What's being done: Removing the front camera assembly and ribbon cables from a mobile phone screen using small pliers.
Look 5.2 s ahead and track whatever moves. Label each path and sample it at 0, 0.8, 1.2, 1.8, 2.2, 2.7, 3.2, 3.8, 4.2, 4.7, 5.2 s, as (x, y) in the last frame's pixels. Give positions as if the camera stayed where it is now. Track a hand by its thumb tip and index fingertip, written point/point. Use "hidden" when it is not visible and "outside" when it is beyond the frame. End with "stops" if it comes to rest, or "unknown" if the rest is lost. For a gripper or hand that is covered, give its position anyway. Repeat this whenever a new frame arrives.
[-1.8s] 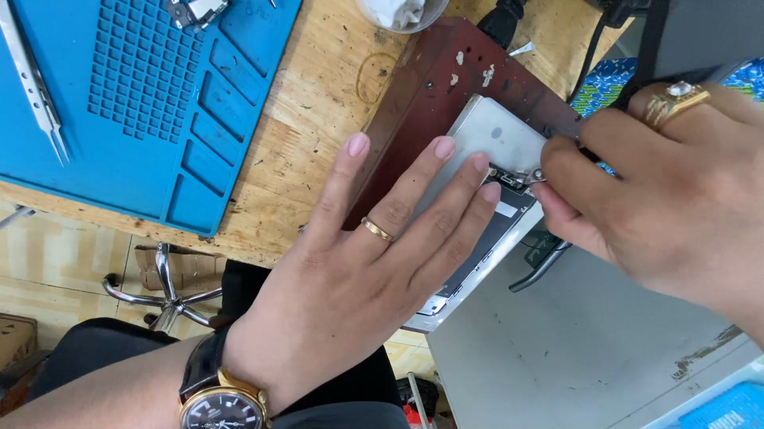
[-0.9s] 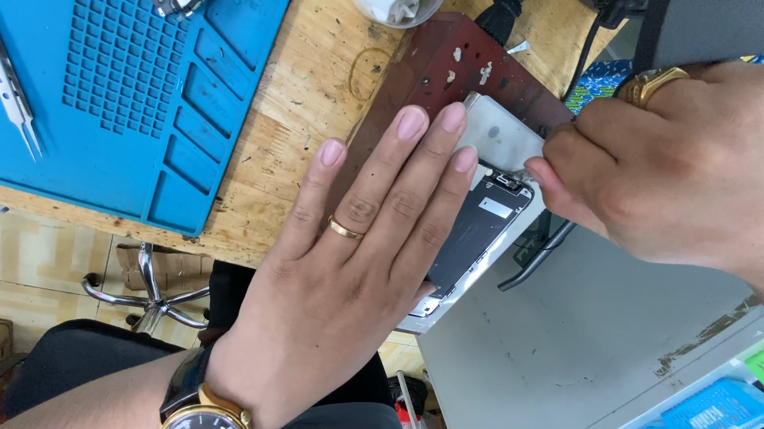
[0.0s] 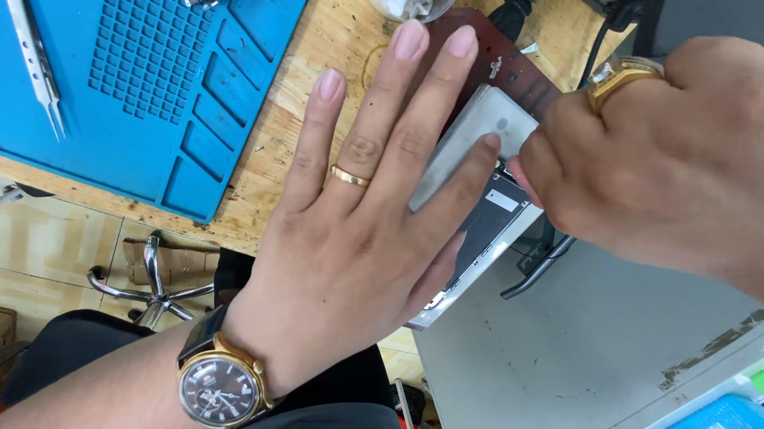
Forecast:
small metal pliers with black handles: (555, 165) (583, 155) (572, 173) (557, 171) (561, 173) (555, 175) (556, 177) (540, 170) (550, 165) (619, 174) (619, 216)
left hand: (467, 195)/(491, 131) (468, 210)/(486, 143) (474, 194)/(497, 134) (494, 193)/(520, 137) (491, 186)/(513, 139) (500, 171)/(521, 142) (474, 155)/(514, 132) (411, 177)/(466, 129) (463, 175)/(522, 136) (546, 128)/(531, 159) (645, 111)/(600, 160)
right hand: (514, 137)/(600, 149) (604, 149)/(632, 155) (578, 195)/(589, 153) (562, 180)/(576, 163) (567, 182)/(573, 167) (556, 177)/(576, 168) (563, 177)/(575, 171) (548, 163)/(573, 176) (562, 159)/(588, 181) (619, 179)/(627, 151) (614, 218)/(614, 203)

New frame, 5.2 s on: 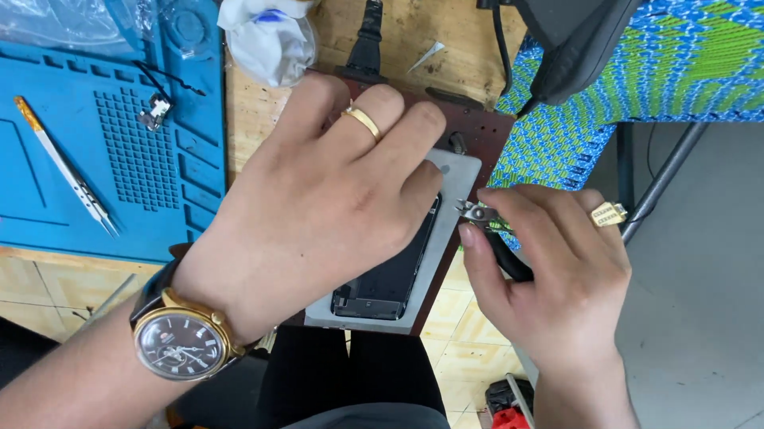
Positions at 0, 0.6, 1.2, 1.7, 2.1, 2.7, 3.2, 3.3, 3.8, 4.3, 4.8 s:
small metal pliers with black handles: (481, 214) (474, 219) (478, 222) (497, 211) (495, 219) (494, 230) (473, 253) (467, 250) (479, 252) (469, 251) (461, 248)
left hand: (407, 136)/(390, 186) (454, 159)/(411, 187) (464, 175)/(429, 181) (477, 173)/(435, 180) (482, 177)/(448, 175) (490, 173)/(457, 170) (493, 169)/(454, 185) (487, 166)/(452, 183) (495, 176)/(460, 176) (498, 156)/(461, 171) (486, 141)/(453, 166)
right hand: (470, 219)/(480, 201) (463, 197)/(471, 194) (469, 200)/(474, 202) (497, 208)/(491, 203) (492, 219)/(494, 213) (482, 239)/(501, 211) (469, 191)/(500, 236) (471, 188)/(494, 229) (497, 179)/(510, 235) (479, 176)/(496, 226) (501, 181)/(498, 222)

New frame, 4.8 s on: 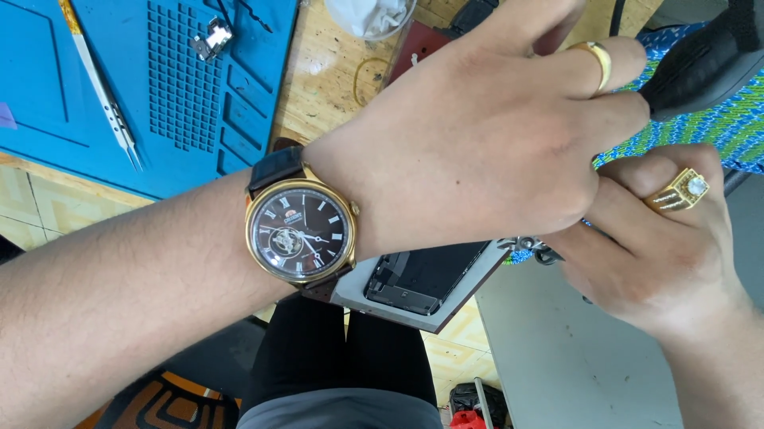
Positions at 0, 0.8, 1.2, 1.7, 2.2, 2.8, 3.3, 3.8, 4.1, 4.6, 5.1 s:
small metal pliers with black handles: (531, 245) (533, 241) (590, 268) (560, 214) (529, 201) (505, 200) (506, 202) (515, 207) (518, 208) (524, 226) (531, 231)
thin bent black frame strip: hidden hidden hidden (520, 175) (520, 175) (519, 174) (521, 178) (529, 183) (530, 183) (537, 207) (541, 211)
left hand: (616, 126)/(560, 150) (597, 119)/(535, 158) (583, 103)/(546, 163) (247, 168)/(293, 113) (434, 321)/(429, 225) (452, 308)/(448, 209) (431, 284)/(431, 204) (434, 283)/(432, 207) (433, 282)/(432, 207) (432, 269)/(439, 206) (419, 254)/(436, 209)
right hand: (602, 179)/(583, 225) (607, 207)/(546, 210) (563, 248)/(558, 222) (556, 237)/(570, 192) (519, 208)/(552, 175) (543, 174)/(547, 189) (506, 214)/(537, 187) (521, 227)/(545, 191) (518, 220)/(555, 196) (523, 232)/(563, 220) (535, 240)/(568, 222)

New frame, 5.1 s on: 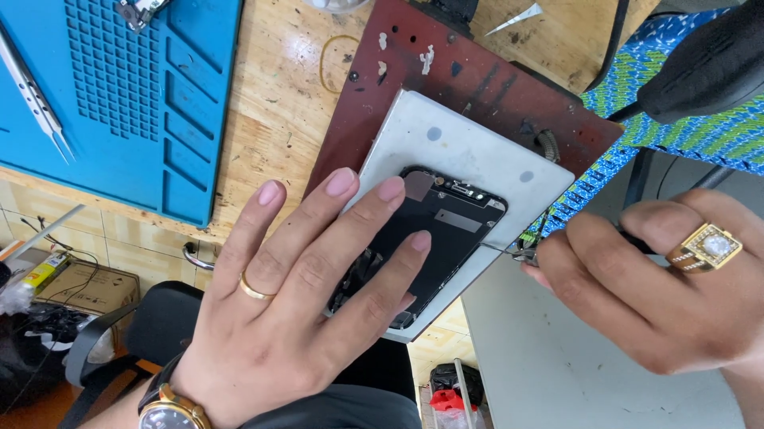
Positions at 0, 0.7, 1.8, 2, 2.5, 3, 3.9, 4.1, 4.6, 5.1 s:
small metal pliers with black handles: (529, 255) (577, 286) (497, 245) (498, 244) (509, 247) (489, 242) (543, 276) (553, 268) (582, 270) (617, 286)
left hand: (406, 293)/(426, 238) (424, 279)/(449, 244) (388, 280)/(415, 247) (381, 280)/(412, 246) (395, 278)/(420, 248) (394, 282)/(417, 250) (392, 281)/(420, 255) (402, 287)/(426, 261) (405, 290)/(424, 255) (429, 311)/(444, 266)
right hand: (534, 267)/(570, 247) (550, 298)/(584, 253) (489, 266)/(523, 233) (489, 269)/(534, 231) (504, 282)/(541, 226) (501, 250)/(522, 230) (517, 284)/(551, 229) (504, 252)/(536, 236) (523, 253)/(546, 240) (576, 276)/(615, 231)

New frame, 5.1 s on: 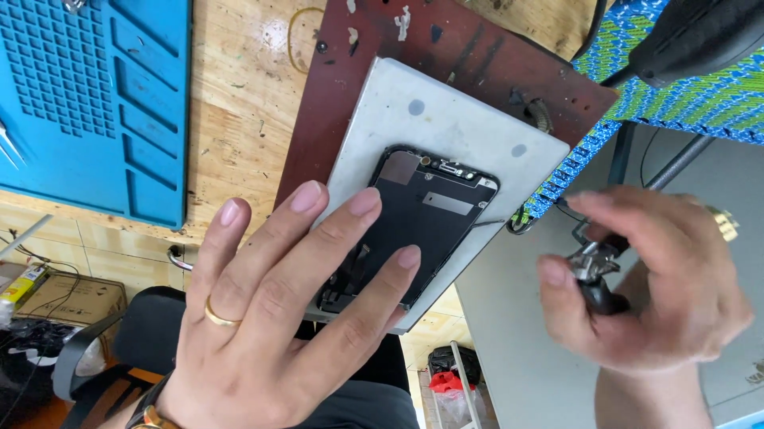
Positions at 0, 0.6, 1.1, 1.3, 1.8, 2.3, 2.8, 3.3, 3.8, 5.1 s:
small metal pliers with black handles: (592, 262) (492, 231) (476, 228) (473, 228) (482, 228) (540, 244) (472, 412) outside (493, 168) (443, 147)
small curved black plastic strip: hidden hidden hidden hidden hidden hidden (459, 418) outside (87, 171) (177, 84)
left hand: (401, 302)/(415, 254) (422, 272)/(432, 209) (383, 249)/(415, 190) (377, 236)/(403, 191) (335, 218)/(359, 183) (375, 243)/(403, 206) outside/(457, 386) outside (99, 182)/(110, 154) (177, 133)/(125, 64)
right hand: (552, 255)/(588, 207) (483, 260)/(534, 207) (476, 251)/(519, 205) (476, 237)/(524, 209) (480, 250)/(531, 210) (542, 266)/(580, 225) (471, 423)/(440, 410) outside (483, 177)/(527, 145) (436, 139)/(495, 166)

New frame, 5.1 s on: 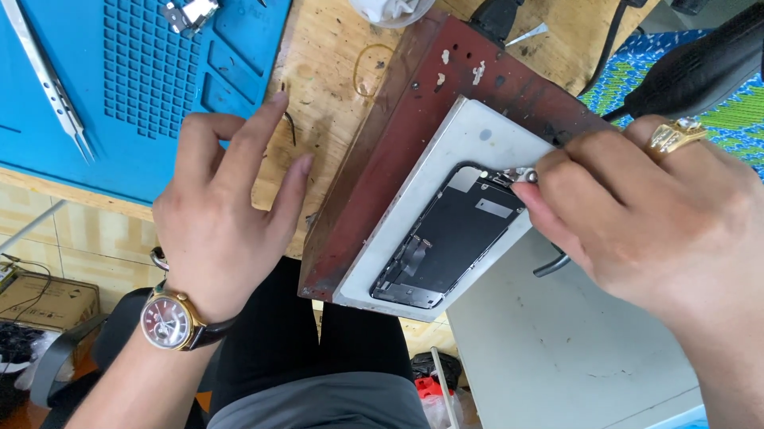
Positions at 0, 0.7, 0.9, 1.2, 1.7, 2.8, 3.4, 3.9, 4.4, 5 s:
small metal pliers with black handles: (529, 175) (560, 165) (524, 176) (508, 172) (564, 108) (515, 169) (515, 166) (512, 165) stops
left hand: (302, 152)/(281, 99) (362, 172)/(356, 130) (342, 170)/(339, 127) (335, 172)/(333, 128) (410, 172)/(401, 147) (406, 141)/(449, 129) (420, 152)/(448, 148) (436, 149)/(457, 145) (448, 146)/(463, 144) (429, 130)/(449, 153)
right hand: (527, 170)/(567, 191) (546, 174)/(585, 141) (515, 184)/(547, 160) (501, 172)/(543, 180) (557, 115)/(595, 107) (504, 177)/(547, 183) (506, 170)/(560, 186) stops

